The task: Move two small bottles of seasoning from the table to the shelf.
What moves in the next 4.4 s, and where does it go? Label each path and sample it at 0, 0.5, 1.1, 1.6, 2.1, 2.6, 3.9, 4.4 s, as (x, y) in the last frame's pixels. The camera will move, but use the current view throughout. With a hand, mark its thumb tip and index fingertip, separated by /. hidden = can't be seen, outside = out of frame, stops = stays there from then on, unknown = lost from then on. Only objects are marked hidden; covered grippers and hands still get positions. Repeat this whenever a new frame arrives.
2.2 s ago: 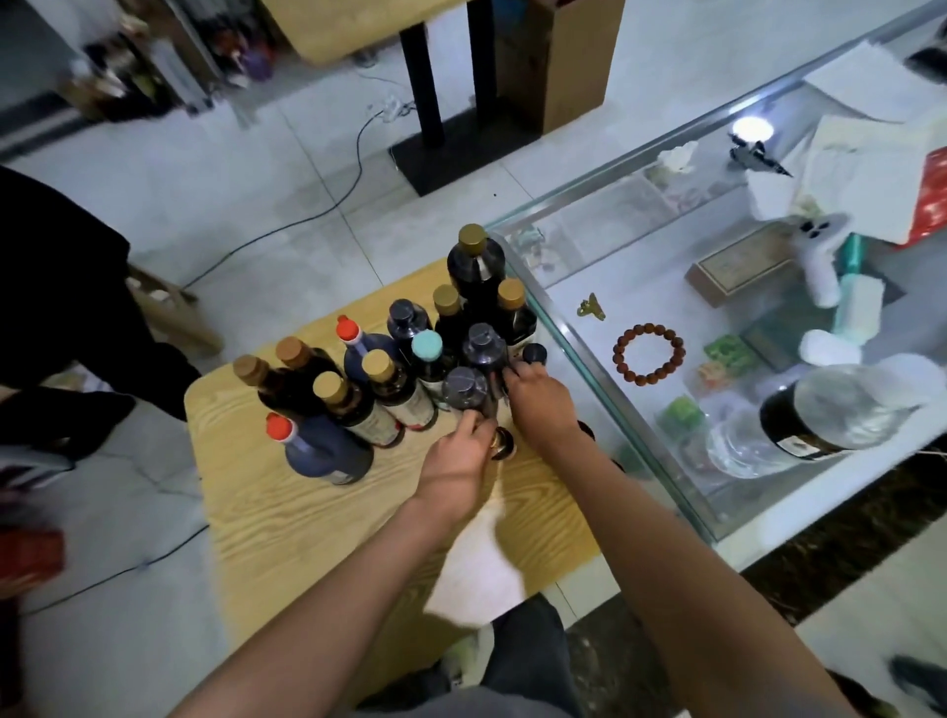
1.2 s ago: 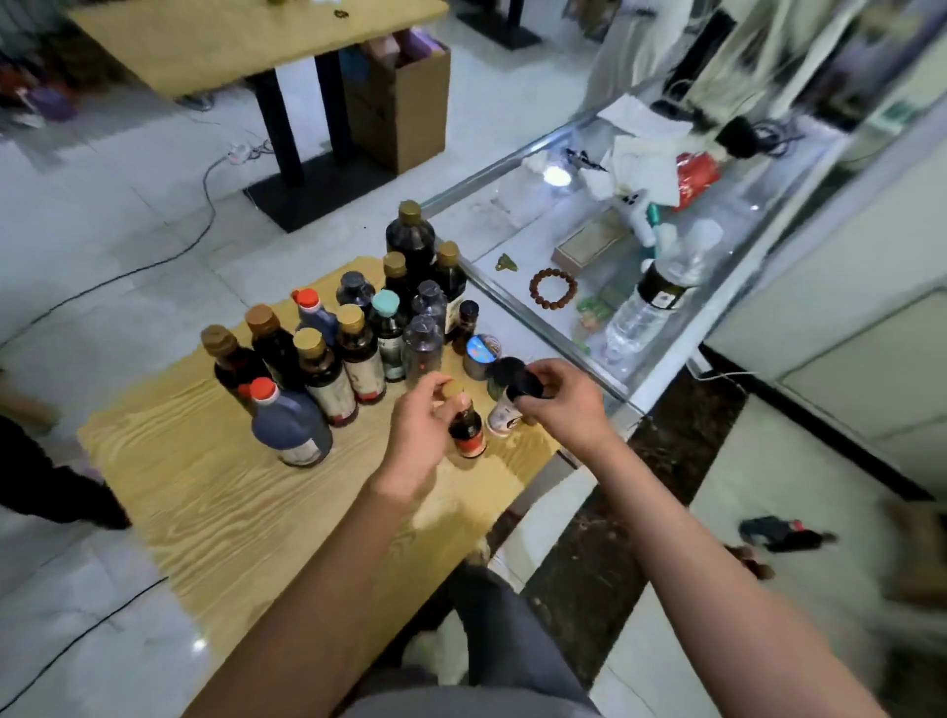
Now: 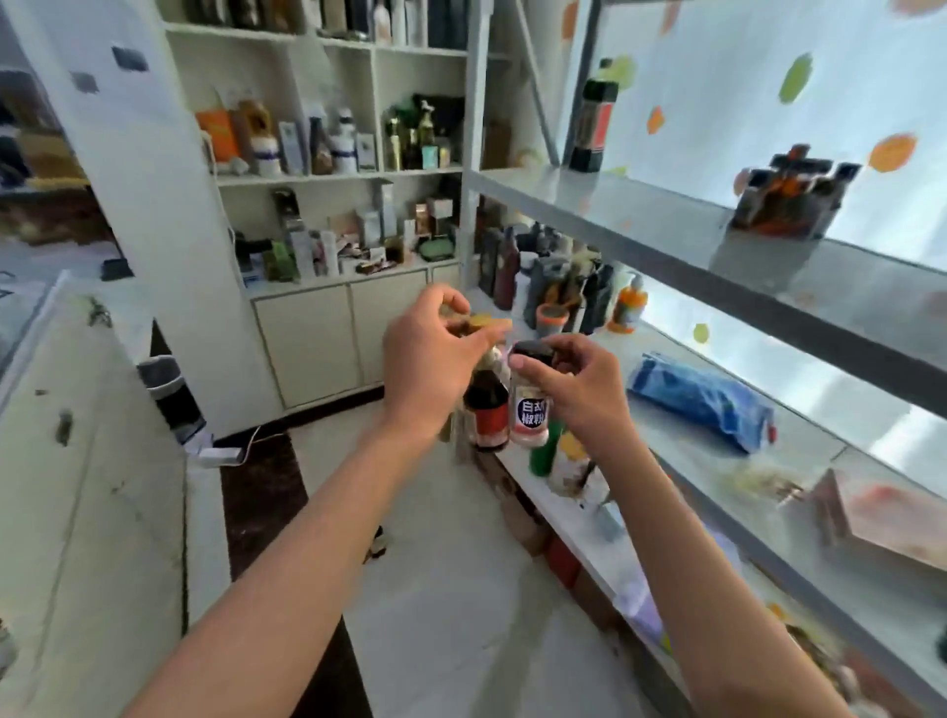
small gold-capped dark bottle with red label: (485, 397) (687, 282) (756, 212) (764, 214) (776, 205) stops
white pepper shaker with black cap: (530, 397) (724, 282) (789, 208) (788, 220) (801, 217) stops
left hand: (512, 321)/(468, 313) (740, 187)/(693, 173) (810, 154)/(772, 139) (763, 241)/(762, 213) (782, 237)/(752, 220) (783, 230)/(760, 224) (765, 230)/(750, 224) (755, 241)/(760, 238)
right hand: (511, 361)/(531, 353) (708, 253)/(732, 246) (779, 186)/(805, 185) (774, 240)/(795, 209) (781, 231)/(810, 221) (782, 237)/(800, 225) (794, 237)/(810, 231) (790, 251)/(790, 260)

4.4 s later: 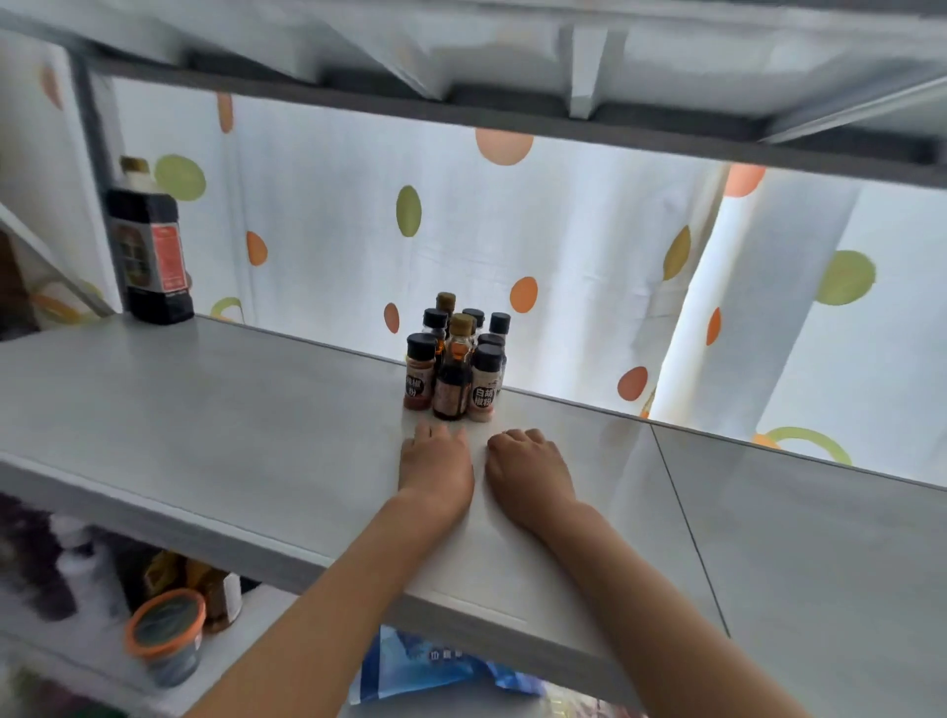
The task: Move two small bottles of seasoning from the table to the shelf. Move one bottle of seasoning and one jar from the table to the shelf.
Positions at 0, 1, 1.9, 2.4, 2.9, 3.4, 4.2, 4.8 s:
left hand: (452, 448)/(453, 432) outside unknown
right hand: (496, 452)/(496, 455) outside unknown

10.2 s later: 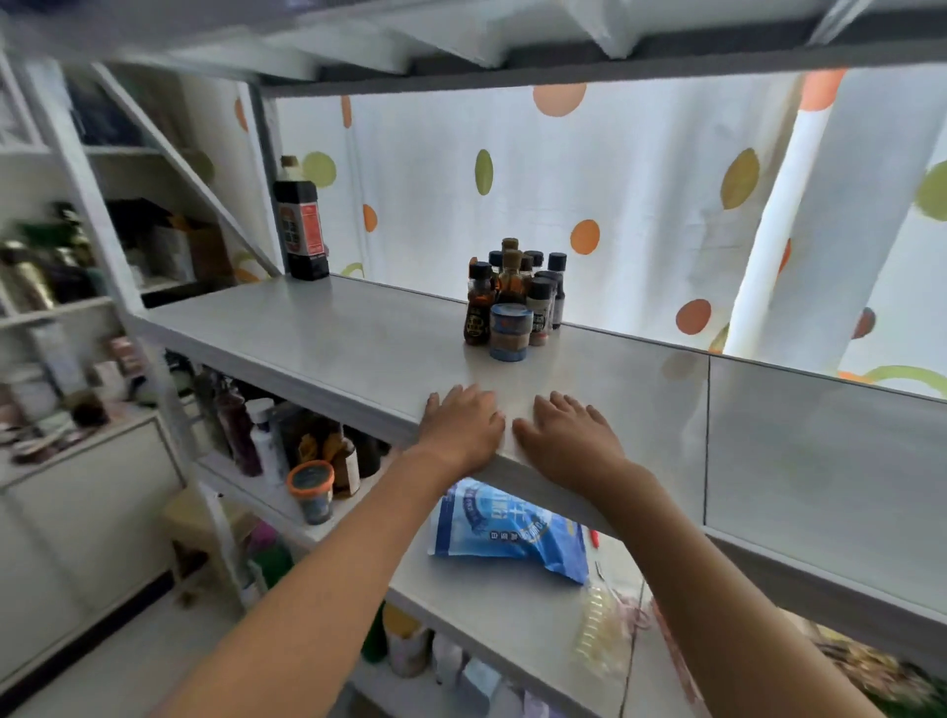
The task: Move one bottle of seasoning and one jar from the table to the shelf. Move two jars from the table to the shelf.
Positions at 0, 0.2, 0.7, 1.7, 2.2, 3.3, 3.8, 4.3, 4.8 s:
left hand: (498, 407)/(492, 408) (518, 445)/(513, 416) (418, 639)/(401, 566) unknown
right hand: (517, 417)/(536, 404) (541, 459)/(547, 427) (436, 639)/(439, 549) unknown

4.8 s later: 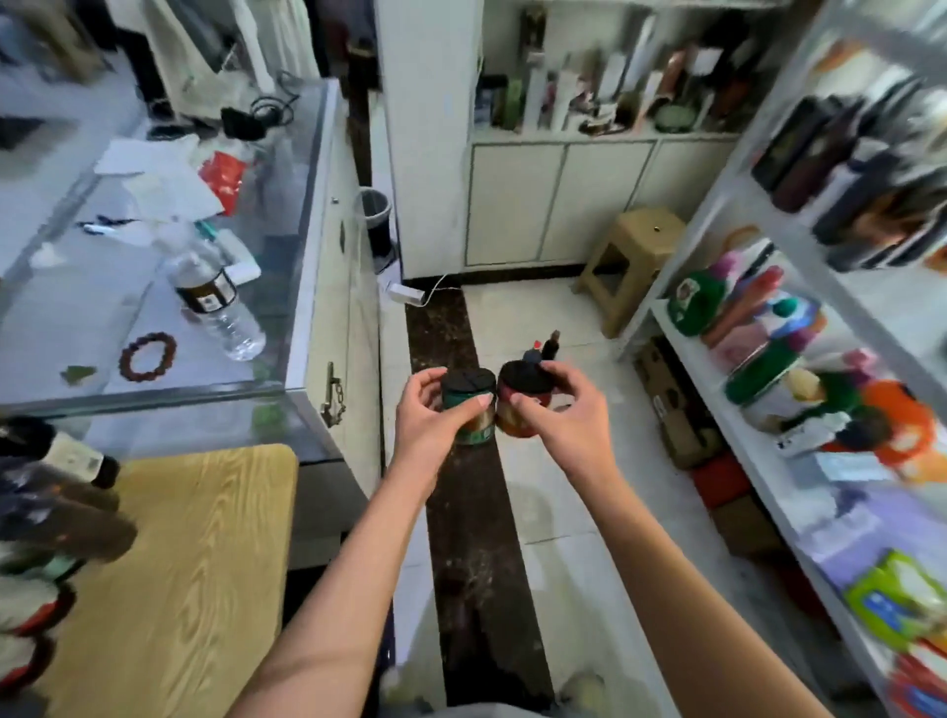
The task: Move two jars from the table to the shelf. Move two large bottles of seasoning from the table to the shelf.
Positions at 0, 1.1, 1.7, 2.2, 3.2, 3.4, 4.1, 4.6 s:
green jar with black lid: (469, 404) outside outside outside outside outside hidden hidden
red jar with black lid: (522, 398) outside outside outside outside outside hidden hidden
left hand: (489, 403)/(450, 372) outside outside outside outside outside (653, 430)/(650, 357) outside/(135, 671)
right hand: (514, 398)/(534, 367) outside outside outside outside outside (700, 434)/(706, 356) (242, 680)/(189, 595)

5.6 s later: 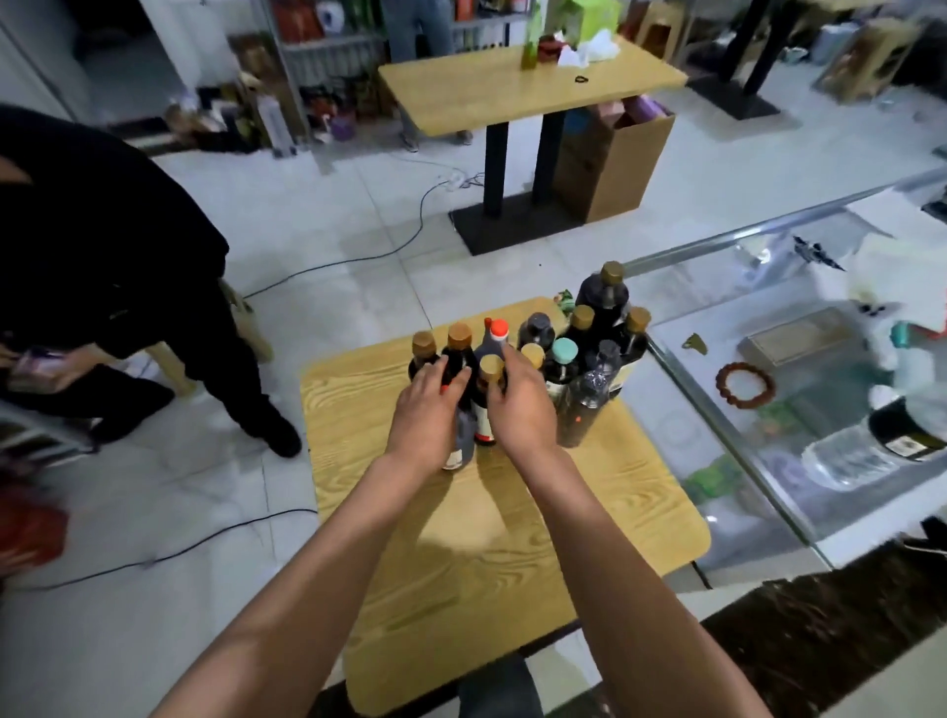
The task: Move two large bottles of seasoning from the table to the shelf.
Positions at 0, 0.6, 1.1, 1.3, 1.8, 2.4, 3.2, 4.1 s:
vinegar jug with red cap: (459, 440) (447, 444) (451, 448) (460, 465) (544, 582) outside hidden hidden
tall soy sauce bottle with gold cap and white-red label: (487, 400) (478, 400) (471, 441) (494, 457) (608, 587) outside hidden hidden
left hand: (451, 410)/(464, 362) (439, 428)/(430, 418) (445, 428)/(445, 424) (454, 447)/(459, 444) (559, 561)/(559, 558) outside unknown
right hand: (495, 384)/(502, 344) (479, 396)/(490, 371) (468, 447)/(470, 421) (488, 451)/(497, 438) (626, 594)/(641, 594) unknown

